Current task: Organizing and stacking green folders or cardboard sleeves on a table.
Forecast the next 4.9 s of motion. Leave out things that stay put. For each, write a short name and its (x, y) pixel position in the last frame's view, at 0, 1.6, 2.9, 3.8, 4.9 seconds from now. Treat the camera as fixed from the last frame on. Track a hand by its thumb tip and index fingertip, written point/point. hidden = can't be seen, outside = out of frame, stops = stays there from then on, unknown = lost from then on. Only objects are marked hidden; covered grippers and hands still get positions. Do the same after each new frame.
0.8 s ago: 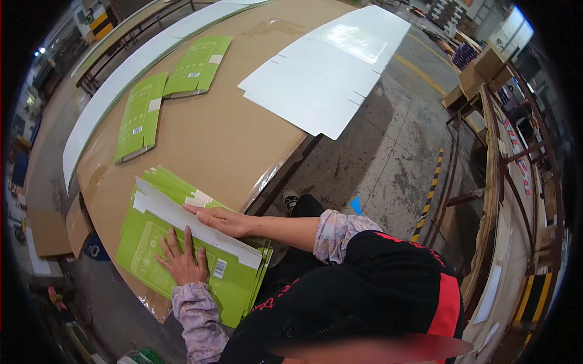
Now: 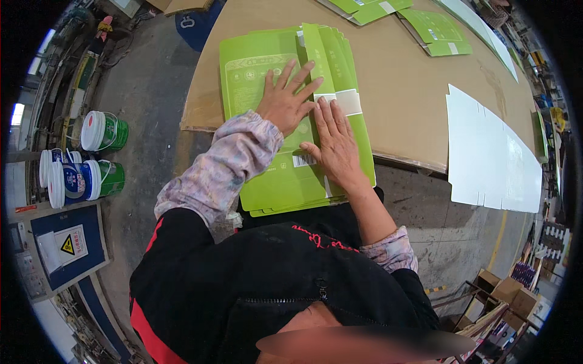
green cardboard sleeve: (278, 123) (277, 124) (282, 109) (290, 109) (344, 125)
stack of green cardboard sleeves: (299, 126) (299, 126) (299, 126) (281, 121) (337, 128)
left hand: (312, 103)/(317, 78) (329, 97)/(311, 57) (247, 112)/(228, 93) (252, 109)/(238, 93) (296, 107)/(288, 86)
right hand: (300, 146)/(319, 105) (303, 200)/(321, 161) (355, 138)/(364, 111) (342, 124)/(352, 99) (378, 157)/(391, 144)

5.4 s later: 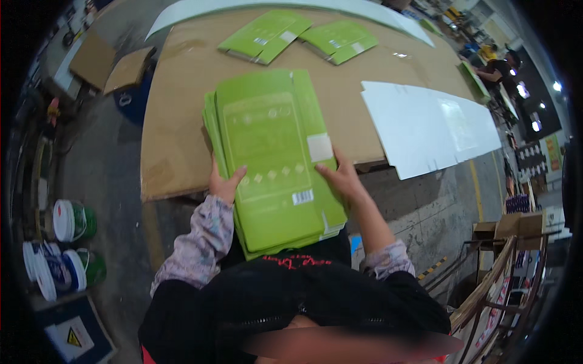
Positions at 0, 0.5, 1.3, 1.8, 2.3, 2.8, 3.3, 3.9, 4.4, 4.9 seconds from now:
green cardboard sleeve: (275, 157) (269, 153) (269, 158) (270, 157) (267, 158) (269, 155) (266, 154) (267, 157) (268, 150) (205, 136)
left hand: (246, 169)/(223, 150) (314, 162)/(315, 132) (312, 145)/(301, 116) unknown
right hand: (317, 167)/(323, 147) (310, 159)/(314, 140) (310, 159)/(316, 139) (310, 159)/(317, 140) (309, 158)/(315, 143) (315, 150)/(315, 141) (311, 129)/(314, 112) (302, 123)/(294, 107) (310, 117)/(316, 102) (268, 120)/(275, 92)

